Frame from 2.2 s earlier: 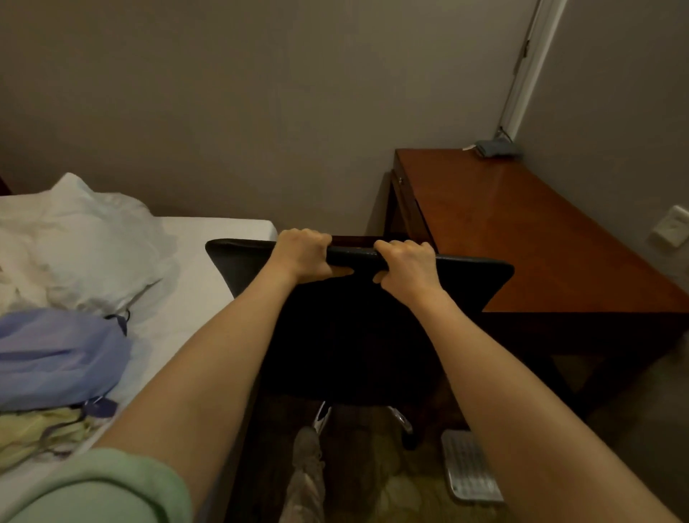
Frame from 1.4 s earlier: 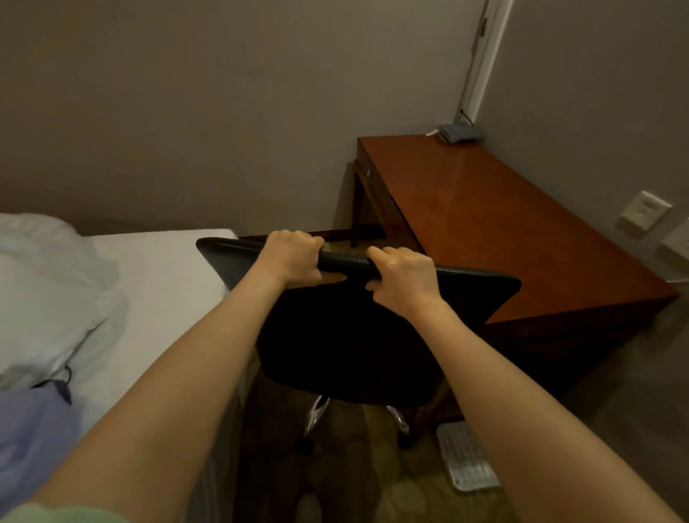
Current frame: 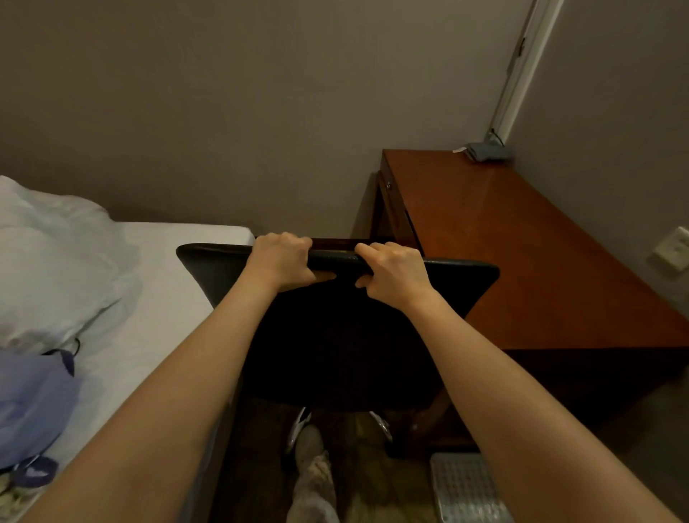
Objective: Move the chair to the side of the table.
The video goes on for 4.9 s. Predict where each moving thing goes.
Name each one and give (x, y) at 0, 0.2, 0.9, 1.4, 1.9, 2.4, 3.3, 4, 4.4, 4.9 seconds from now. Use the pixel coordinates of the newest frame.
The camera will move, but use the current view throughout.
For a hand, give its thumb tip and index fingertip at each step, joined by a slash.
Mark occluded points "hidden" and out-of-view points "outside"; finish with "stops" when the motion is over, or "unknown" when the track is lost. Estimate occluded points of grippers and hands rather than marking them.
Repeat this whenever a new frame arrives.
black office chair: (339, 345) (338, 320) (325, 226) (320, 169) (298, 153) (266, 145) (229, 112) (224, 131) (235, 127) (274, 116)
left hand: (335, 267)/(307, 247) (334, 250)/(308, 230) (332, 188)/(314, 176) (326, 151)/(310, 146) (306, 138)/(301, 131) (283, 134)/(284, 123) (282, 125)/(282, 113) (282, 128)/(292, 119) (295, 126)/(305, 117) (319, 114)/(332, 110)
right hand: (363, 286)/(362, 253) (361, 274)/(359, 240) (353, 214)/(355, 188) (341, 176)/(344, 157) (311, 144)/(318, 132) (282, 134)/(291, 131) (267, 122)/(290, 133) (274, 134)/(286, 121) (288, 127)/(298, 115) (328, 120)/(335, 112)

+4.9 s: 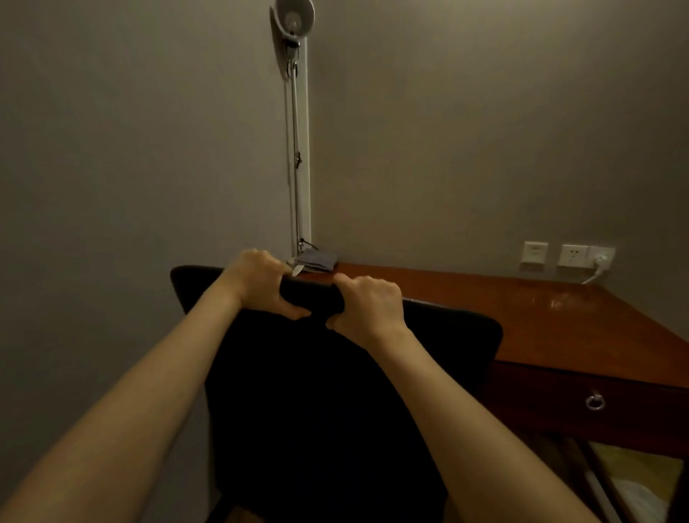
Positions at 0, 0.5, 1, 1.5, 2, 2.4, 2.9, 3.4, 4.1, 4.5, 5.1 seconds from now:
black office chair: (323, 410) (343, 391) (333, 388) (327, 400) (341, 404) stops
left hand: (308, 310)/(282, 288) (333, 287)/(305, 271) (319, 281)/(295, 266) (312, 292)/(311, 285) (443, 225)/(448, 235) (566, 242)/(556, 249) outside outside outside outside outside
right hand: (333, 309)/(336, 284) (349, 295)/(358, 272) (335, 287)/(340, 256) (344, 303)/(353, 277) (469, 238)/(458, 236) (596, 263)/(589, 268) outside outside outside outside unknown

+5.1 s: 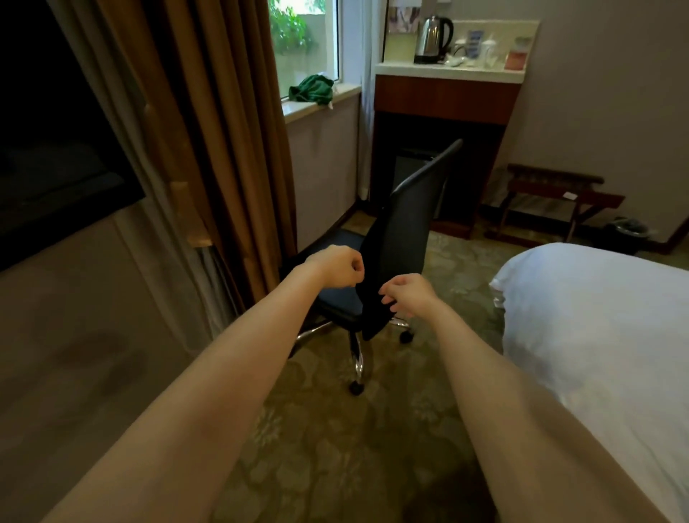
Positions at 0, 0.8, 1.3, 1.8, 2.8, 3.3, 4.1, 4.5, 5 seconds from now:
black office chair: (382, 259) (436, 212) (437, 202) (451, 183) (454, 168) (438, 151) (410, 141) (393, 136) (384, 137)
left hand: (361, 274)/(363, 276) (439, 157)/(433, 149) (426, 154)/(422, 159) (420, 154)/(421, 158) (422, 154)/(423, 161) (417, 135)/(417, 140) (395, 129)/(400, 129) (394, 128)/(389, 125) (383, 126)/(382, 126)
right hand: (386, 285)/(377, 290) (454, 152)/(446, 150) (437, 141)/(431, 148) (441, 139)/(434, 148) (439, 132)/(444, 137) (426, 121)/(424, 127) (401, 128)/(393, 129) (384, 125)/(379, 128) (375, 124)/(373, 124)

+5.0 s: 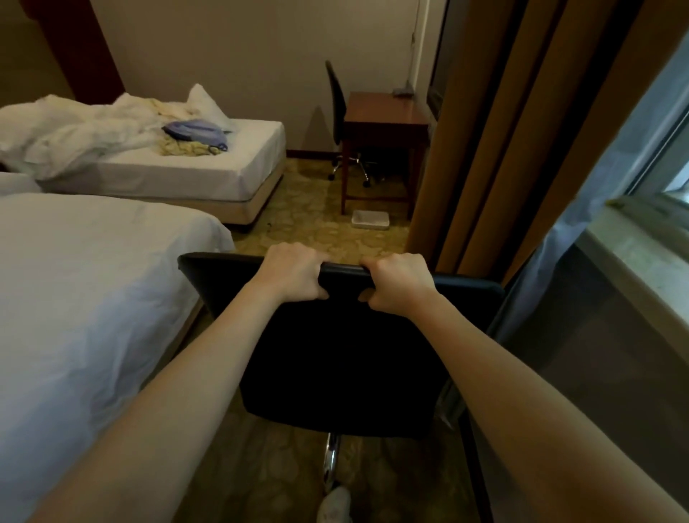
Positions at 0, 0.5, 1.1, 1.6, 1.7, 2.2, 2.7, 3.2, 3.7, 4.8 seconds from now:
black office chair: (339, 356) (336, 304) (285, 236) (274, 188) (274, 182) (273, 152) (269, 131) (276, 116) (269, 105) (273, 101)
left hand: (334, 291)/(333, 274) (329, 252)/(326, 235) (279, 193)/(277, 182) (274, 152)/(275, 146) (272, 147)/(272, 142) (271, 124)/(271, 119) (270, 106)/(271, 102) (276, 94)/(276, 91) (270, 88)/(272, 86) (277, 84)/(278, 80)
right hand: (358, 289)/(357, 268) (351, 247)/(350, 230) (297, 194)/(298, 184) (290, 155)/(291, 147) (287, 150)/(288, 142) (283, 124)/(284, 118) (278, 107)/(281, 102) (283, 96)/(284, 89) (277, 87)/(279, 81) (283, 83)/(285, 75)

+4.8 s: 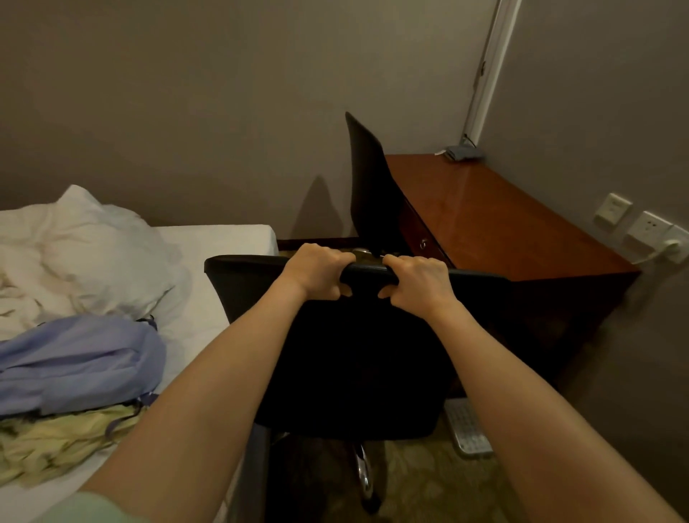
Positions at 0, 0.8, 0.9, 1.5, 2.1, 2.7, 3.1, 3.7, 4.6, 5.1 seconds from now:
black office chair: (350, 361) (318, 286) (314, 279) (296, 266) (289, 248) (261, 243) (261, 252) (264, 243) (331, 226) (337, 226)
left hand: (351, 285)/(350, 267) (317, 230)/(321, 219) (313, 225)/(317, 215) (290, 209)/(297, 199) (273, 204)/(278, 197) (272, 205)/(282, 200) (273, 211)/(286, 194) (280, 201)/(288, 186) (346, 177)/(352, 164) (349, 177)/(353, 165)
right hand: (377, 283)/(378, 248) (335, 229)/(341, 215) (329, 224)/(335, 210) (296, 210)/(308, 201) (290, 220)/(292, 217) (282, 214)/(290, 212) (282, 218)/(301, 201) (278, 204)/(292, 190) (343, 175)/(355, 166) (349, 173)/(358, 165)

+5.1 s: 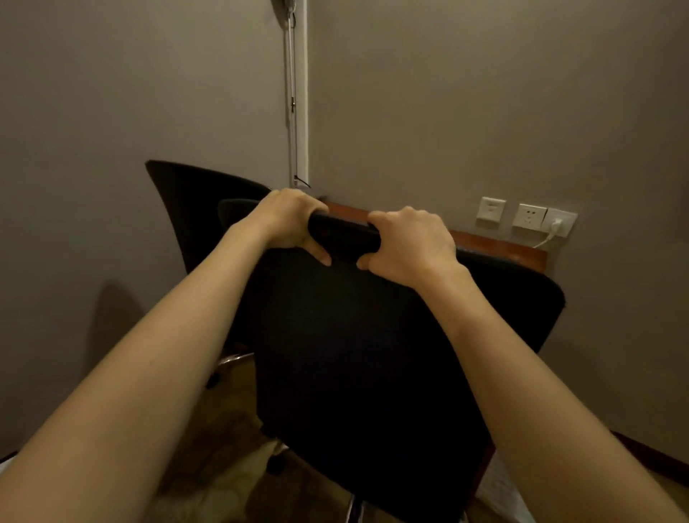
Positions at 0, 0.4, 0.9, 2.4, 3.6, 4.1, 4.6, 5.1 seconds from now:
black office chair: (377, 372) (370, 357) (357, 342) (344, 316) (334, 328) (341, 313) (334, 329) (302, 316)
left hand: (334, 257)/(325, 229) (351, 269)/(334, 244) (352, 262)/(340, 238) (318, 242)/(312, 221) (352, 242)/(339, 222) (357, 232)/(345, 215) (341, 252)/(329, 230) (306, 233)/(304, 214)
right hand: (361, 247)/(370, 225) (376, 266)/(382, 242) (378, 265)/(382, 237) (338, 236)/(344, 218) (370, 239)/(381, 220) (380, 258)/(393, 230) (363, 244)/(381, 230) (313, 226)/(328, 216)

